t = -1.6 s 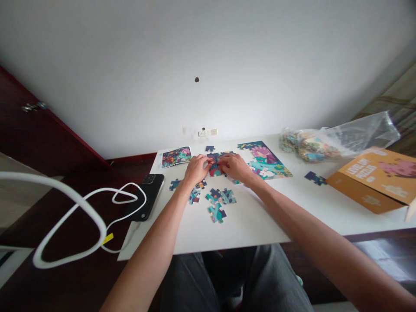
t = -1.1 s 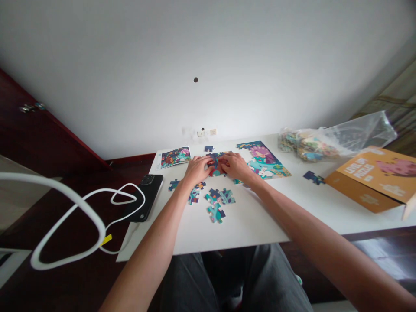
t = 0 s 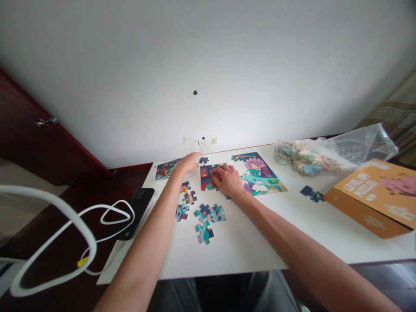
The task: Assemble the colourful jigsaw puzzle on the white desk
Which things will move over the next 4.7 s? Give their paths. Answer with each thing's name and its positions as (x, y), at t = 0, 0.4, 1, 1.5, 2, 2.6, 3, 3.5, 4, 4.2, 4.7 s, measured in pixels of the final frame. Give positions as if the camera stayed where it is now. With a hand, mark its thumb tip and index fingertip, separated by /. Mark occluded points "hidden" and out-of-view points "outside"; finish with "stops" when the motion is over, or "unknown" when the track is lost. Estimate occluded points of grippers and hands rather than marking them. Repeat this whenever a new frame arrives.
orange-striped dark puzzle piece: (190, 198) (190, 198) (190, 198) (190, 198) (190, 198) (190, 198) (190, 198) (188, 198) (192, 187) (193, 193) (191, 202)
left hand: (196, 164)/(204, 155) (201, 162)/(206, 159) (202, 164)/(207, 163) (203, 163)/(207, 162) (203, 164)/(207, 163) (204, 157)/(205, 155) (186, 160)/(185, 169) (187, 160)/(185, 171) (189, 164)/(188, 172) stops
right hand: (215, 177)/(213, 173) (215, 177)/(212, 173) (215, 177)/(213, 174) (216, 177)/(213, 173) (215, 177)/(212, 173) (215, 177)/(213, 174) (215, 177)/(213, 173) (192, 203)/(192, 192) (200, 182)/(201, 181) (200, 182)/(199, 181) (201, 206)/(200, 194)

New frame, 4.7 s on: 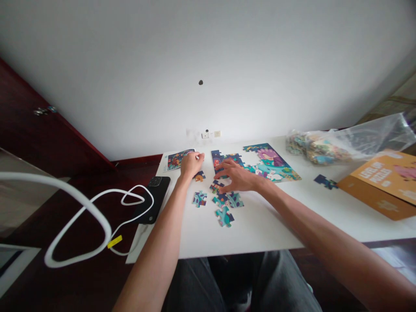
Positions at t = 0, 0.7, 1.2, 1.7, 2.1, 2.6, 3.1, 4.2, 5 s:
orange-striped dark puzzle piece: (217, 186) (208, 193) stops
teal leaf-patterned puzzle piece: (235, 200) (235, 200) (235, 200) (235, 200) (235, 200) (235, 200) (235, 200) (235, 200) (225, 177)
left hand: (203, 154)/(202, 161) (201, 152)/(201, 160) (203, 152)/(203, 160) (203, 153)/(203, 160) (203, 153)/(203, 160) (161, 132)/(174, 144) (192, 142)/(197, 156) (199, 159)/(199, 171) (220, 178)/(212, 191)
right hand: (219, 193)/(216, 182) (211, 182)/(206, 177) (199, 210)/(193, 195) (203, 200)/(193, 194) (204, 189)/(199, 179) (212, 176)/(209, 173) (281, 151)/(277, 147) (269, 210)/(263, 199) (229, 182)/(223, 171)

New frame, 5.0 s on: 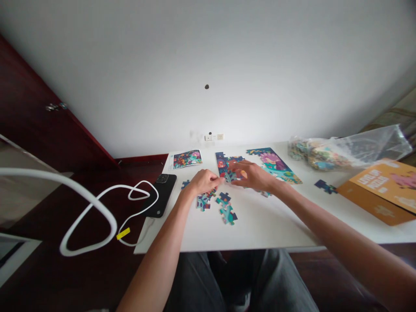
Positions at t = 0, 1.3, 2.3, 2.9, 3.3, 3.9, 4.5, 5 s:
light blue and teal puzzle piece: (203, 202) (203, 202) (207, 216) (221, 189) (229, 180) (230, 180) (234, 181) (233, 182)
left hand: (225, 178)/(216, 190) (213, 167)/(210, 178) (194, 151)/(199, 164) (198, 153)/(201, 166) (223, 179)/(223, 179) (224, 179)/(223, 180) (226, 178)/(226, 180) (220, 174)/(221, 175)
right hand: (233, 182)/(228, 172) (228, 187)/(224, 181) (212, 219)/(207, 215) (224, 197)/(215, 185) (241, 186)/(232, 183) (239, 179)/(233, 181) (240, 170)/(234, 173) (247, 162)/(243, 160)

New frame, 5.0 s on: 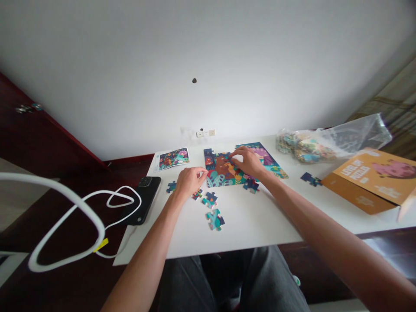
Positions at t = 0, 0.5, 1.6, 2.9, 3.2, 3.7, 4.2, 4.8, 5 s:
orange-striped dark puzzle piece: (197, 194) (197, 194) (197, 194) (215, 159) (244, 153) (238, 154) (239, 158) (235, 159) (235, 159)
left hand: (206, 173)/(207, 174) (214, 181)/(215, 176) (180, 153)/(183, 161) (164, 155)/(170, 160) (177, 153)/(183, 159) (186, 154)/(192, 159) stops
right hand: (234, 158)/(230, 157) (250, 151)/(249, 151) (250, 148)/(247, 148) (215, 164)/(212, 162) (244, 153)/(242, 151) (239, 152)/(236, 150) (239, 156)/(236, 155) (237, 161)/(233, 158) (236, 162)/(234, 158)

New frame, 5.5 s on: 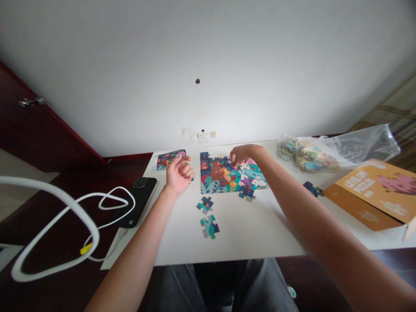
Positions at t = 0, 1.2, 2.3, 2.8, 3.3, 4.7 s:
orange-striped dark puzzle piece: (234, 163) (235, 166) (234, 165) (233, 164) (229, 161) (223, 161)
purple and teal puzzle piece: (247, 192) (247, 192) (247, 192) (247, 192) (247, 192) (237, 162)
left hand: (182, 156)/(189, 160) (208, 174)/(210, 171) (216, 187)/(217, 175) (216, 187)/(217, 175) (216, 187)/(217, 174) (215, 186)/(214, 177)
right hand: (234, 169)/(233, 165) (246, 164)/(245, 148) unknown

